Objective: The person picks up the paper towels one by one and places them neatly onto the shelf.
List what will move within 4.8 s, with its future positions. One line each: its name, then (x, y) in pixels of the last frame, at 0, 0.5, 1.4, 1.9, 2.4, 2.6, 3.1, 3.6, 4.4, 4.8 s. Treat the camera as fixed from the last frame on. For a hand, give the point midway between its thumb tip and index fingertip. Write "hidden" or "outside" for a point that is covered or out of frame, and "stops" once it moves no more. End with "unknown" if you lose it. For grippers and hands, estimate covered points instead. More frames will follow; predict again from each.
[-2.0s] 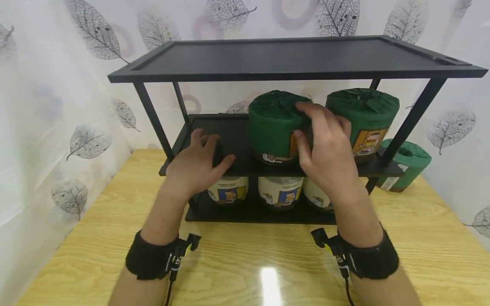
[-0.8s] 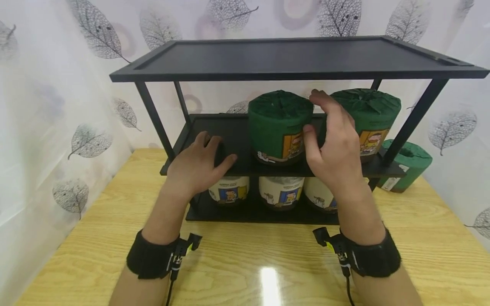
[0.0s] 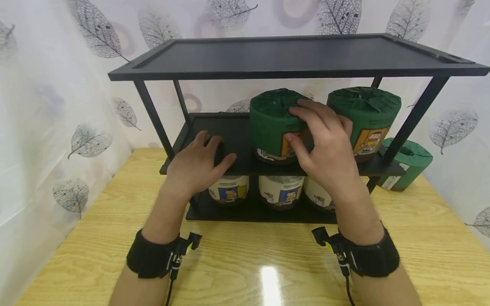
right hand: (288, 122) (287, 121) (286, 119) (307, 113) (345, 110) (384, 119) (473, 125) (467, 126) (424, 136) (407, 156)

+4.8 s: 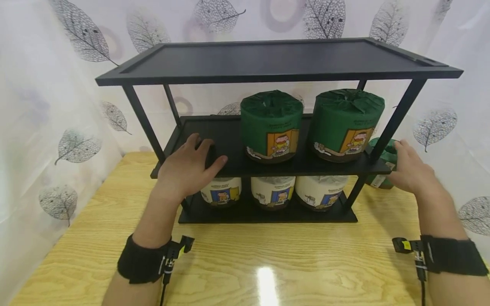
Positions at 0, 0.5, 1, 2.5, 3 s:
green-wrapped paper roll: (387, 164) (391, 164) (384, 175) (395, 164) (411, 142)
right hand: (392, 155) (383, 164) (386, 174) (400, 163) (413, 149)

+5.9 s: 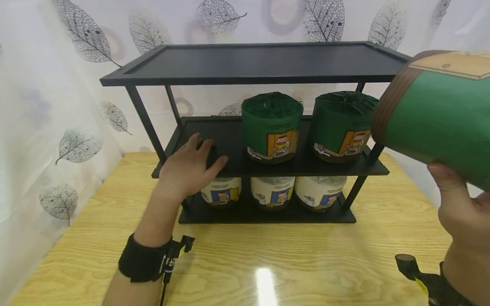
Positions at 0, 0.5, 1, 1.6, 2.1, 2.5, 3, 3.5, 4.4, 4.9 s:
green-wrapped paper roll: hidden hidden (312, 156) (253, 152) (228, 148) (217, 138) (212, 130) (207, 133) (213, 130) (212, 130)
left hand: (217, 151) (220, 150) (212, 146) (191, 145) (185, 148) (182, 147) (183, 140) (188, 137) (219, 129) (220, 129)

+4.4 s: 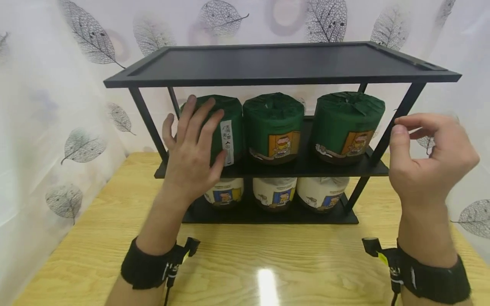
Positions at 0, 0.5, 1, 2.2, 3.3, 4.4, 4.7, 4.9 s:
left hand: (221, 130) (221, 130) (220, 129) (214, 127) (205, 129) (223, 126) stops
right hand: (406, 121) (420, 111) (390, 120) (386, 127) stops

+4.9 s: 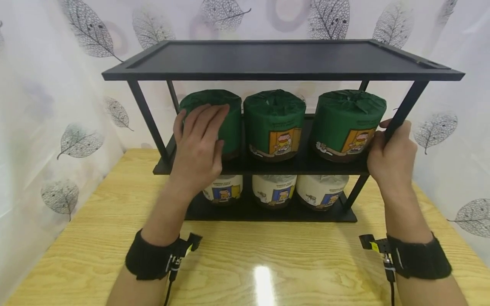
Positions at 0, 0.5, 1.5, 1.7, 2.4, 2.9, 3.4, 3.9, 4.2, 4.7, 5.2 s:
left hand: (221, 121) (216, 120) (210, 122) (208, 123) (202, 124) (219, 124) (215, 123) (212, 122) (212, 122) (208, 122) (201, 124)

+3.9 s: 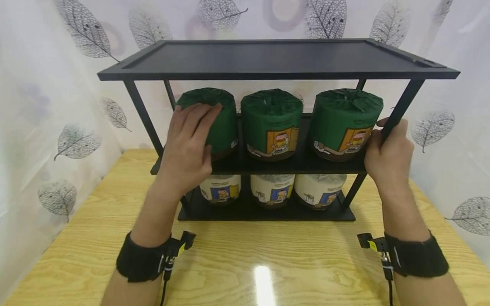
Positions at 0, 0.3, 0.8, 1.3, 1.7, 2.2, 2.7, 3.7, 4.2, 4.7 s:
left hand: (209, 122) (209, 122) (205, 122) (198, 124) (193, 125) (216, 121) (219, 123) (211, 125) (208, 127) (202, 129)

